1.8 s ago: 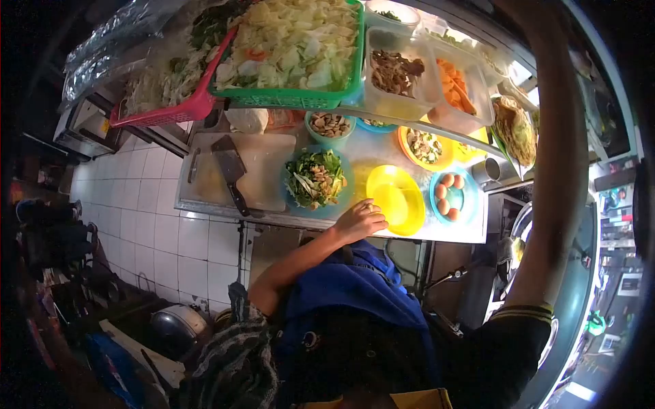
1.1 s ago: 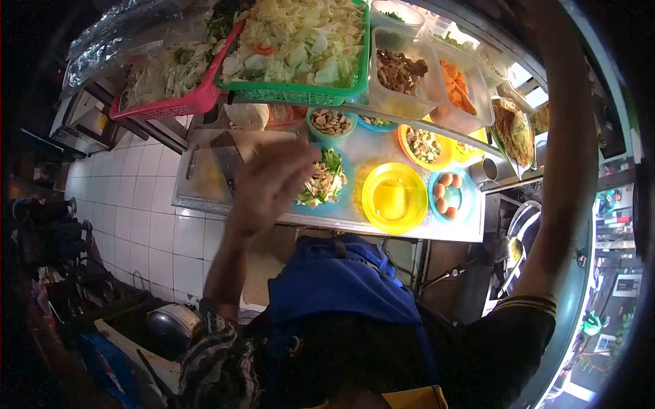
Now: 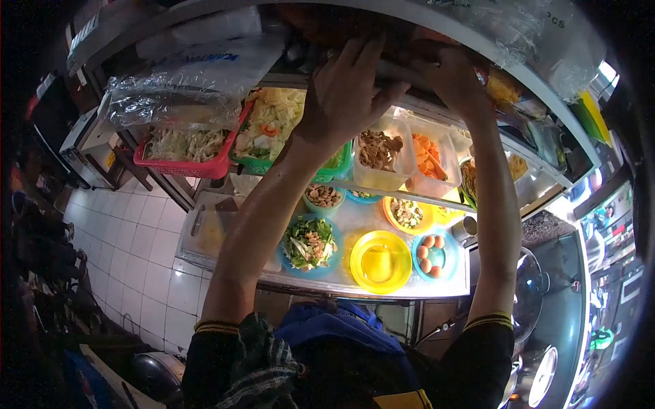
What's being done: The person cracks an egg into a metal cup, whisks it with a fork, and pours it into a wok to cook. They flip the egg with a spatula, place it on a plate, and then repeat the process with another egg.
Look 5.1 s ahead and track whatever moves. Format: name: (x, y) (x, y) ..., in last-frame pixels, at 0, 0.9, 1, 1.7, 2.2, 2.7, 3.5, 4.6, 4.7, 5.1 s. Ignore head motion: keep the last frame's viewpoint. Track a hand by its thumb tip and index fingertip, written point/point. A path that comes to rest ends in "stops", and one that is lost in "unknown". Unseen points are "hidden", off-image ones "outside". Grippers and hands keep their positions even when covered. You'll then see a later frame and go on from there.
metal wok spatula: hidden hidden hidden hidden hidden hidden (502, 294) (519, 313) (516, 315) (506, 314)
left hand: (407, 84)/(384, 42) (402, 88)/(381, 46) (402, 87)/(380, 44) (405, 90)/(380, 42) (407, 90)/(387, 65) (396, 86)/(376, 80) (367, 252)/(370, 239) (416, 303)/(422, 297) (428, 308)/(429, 304) (445, 329)/(443, 318)
right hand: (404, 63)/(407, 47) (425, 56)/(418, 45) (423, 57)/(417, 44) (421, 54)/(416, 33) (450, 70)/(451, 61) (442, 48)/(452, 39) (379, 279)/(375, 274) (499, 339)/(500, 335) (500, 341)/(501, 338) (484, 358)/(485, 354)

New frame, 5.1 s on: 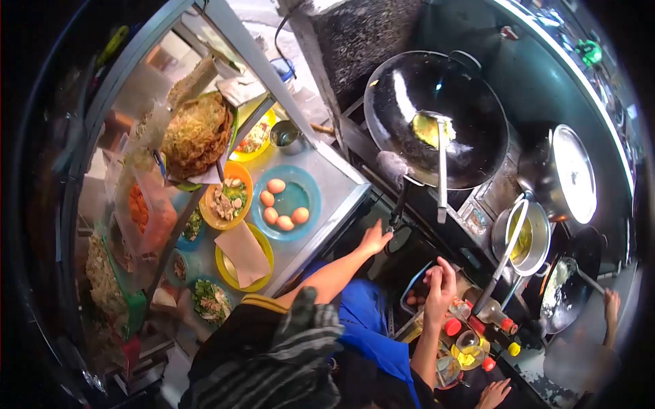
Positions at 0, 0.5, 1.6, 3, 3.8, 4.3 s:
left hand: (391, 234)/(381, 220) (388, 250)/(382, 238) (319, 304)/(317, 298) (292, 275)/(296, 273) (281, 261)/(285, 256) (301, 149)/(291, 137)
right hand: (437, 270)/(438, 259) (413, 274)/(414, 272) (410, 290)/(416, 300) (302, 214)/(302, 194) (308, 215)/(300, 202) (359, 246)/(361, 238)

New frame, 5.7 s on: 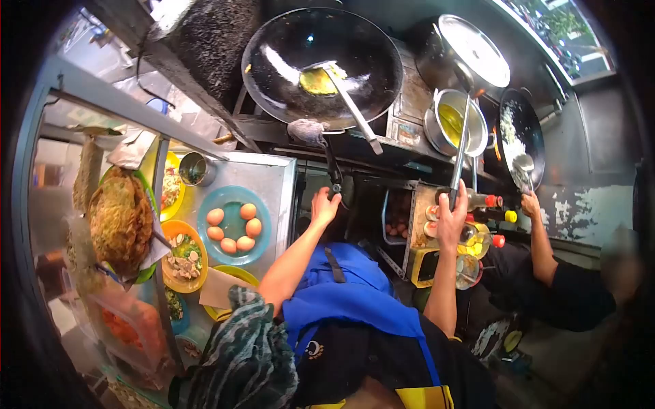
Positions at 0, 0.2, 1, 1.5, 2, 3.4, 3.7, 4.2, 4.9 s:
long-handled metal ladle: (464, 138) (457, 156) (429, 193) (360, 226) (328, 228) (343, 235) (354, 243) (366, 242) (370, 243)
brown egg: hidden hidden hidden hidden hidden (409, 212) (419, 191) stops
left hand: (338, 195)/(328, 189) (343, 191)/(331, 188) (350, 189)/(341, 182) (345, 300)/(346, 288) (321, 293)/(320, 283) (329, 295)/(332, 283) (339, 291)/(343, 280) (350, 284)/(354, 276) unknown
right hand: (445, 194)/(458, 180) (437, 229)/(445, 212) (395, 275)/(396, 265) (363, 279)/(360, 273) (402, 224)/(410, 224) (402, 215)/(405, 208) (414, 193)/(420, 182) (412, 196)/(416, 185) (412, 200)/(417, 190)

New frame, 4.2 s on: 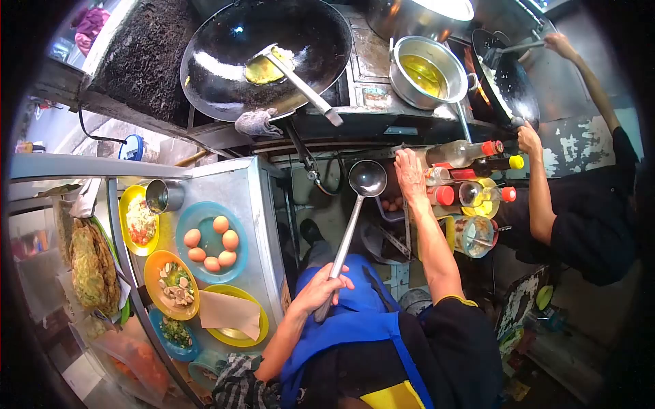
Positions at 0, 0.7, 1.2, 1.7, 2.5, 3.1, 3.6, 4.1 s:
long-handled metal ladle: (350, 229) (354, 229) (356, 229) (356, 230) (354, 232) (351, 239) (361, 267) (383, 281)
brown egg: (403, 157) (405, 162) (400, 161) (387, 169) (374, 175) (388, 173) (394, 190) (472, 271)
right hand: (397, 163)/(398, 150) (399, 169)/(401, 155) (393, 169)/(395, 155) (382, 176)/(386, 160) (366, 179)/(376, 173) (383, 177)/(391, 163) (388, 195)/(396, 183) (467, 275)/(468, 260)

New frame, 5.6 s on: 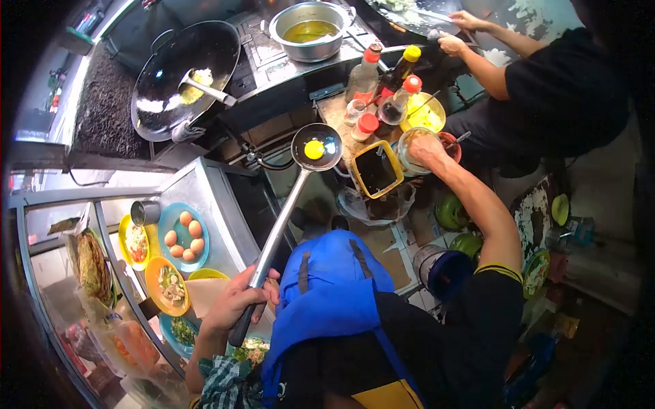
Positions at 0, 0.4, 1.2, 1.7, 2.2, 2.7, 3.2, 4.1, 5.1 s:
metal wok spatula: (208, 90) (208, 90) (208, 90) (208, 90) (195, 81) (201, 62) (205, 75) (207, 80) (182, 114)
long-handled metal ladle: (286, 213) (288, 220) (236, 227) (192, 229) (161, 229) (152, 230) (149, 229) (142, 227) (126, 162)
fried egg: (195, 86) (195, 86) (195, 86) (195, 86) (195, 86) (195, 86) (181, 73) (184, 99) (149, 123)
left hand: (266, 294)/(275, 274) (274, 295)/(282, 278) (239, 302)/(248, 283) unknown
right hand: (412, 150)/(414, 150) (343, 136)/(343, 131) (257, 143)/(261, 140) (195, 143)/(183, 139) (200, 78)/(201, 87) (192, 35)/(188, 38) (214, 75)/(210, 66) (225, 81)/(217, 72) (189, 113)/(184, 102)

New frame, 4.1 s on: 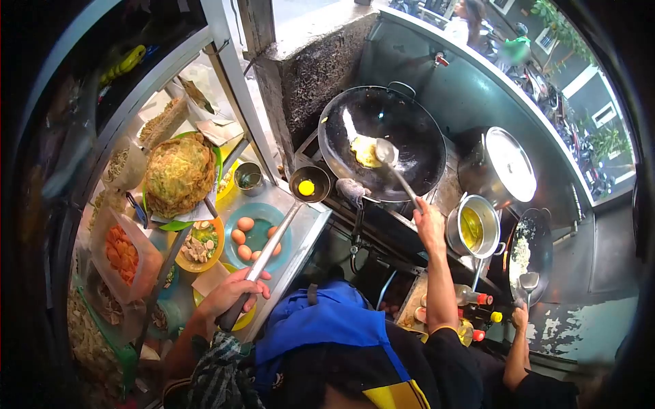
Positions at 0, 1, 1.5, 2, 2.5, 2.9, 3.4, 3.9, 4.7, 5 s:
metal wok spatula: (401, 180) (366, 180) (362, 173) stops
long-handled metal ladle: (275, 238) (324, 183) (353, 165) (357, 160) (354, 160) (354, 161) (356, 159) (359, 159) stops
fried egg: (365, 151) (330, 130) stops
left hand: (257, 288)/(268, 279) (303, 220)/(310, 217) (341, 189)/(344, 186) (349, 181)/(350, 180) (347, 181)/(342, 181) (340, 185)/(335, 182) (337, 188)/(333, 183) stops
right hand: (416, 213)/(419, 199) (382, 205)/(386, 190) stops

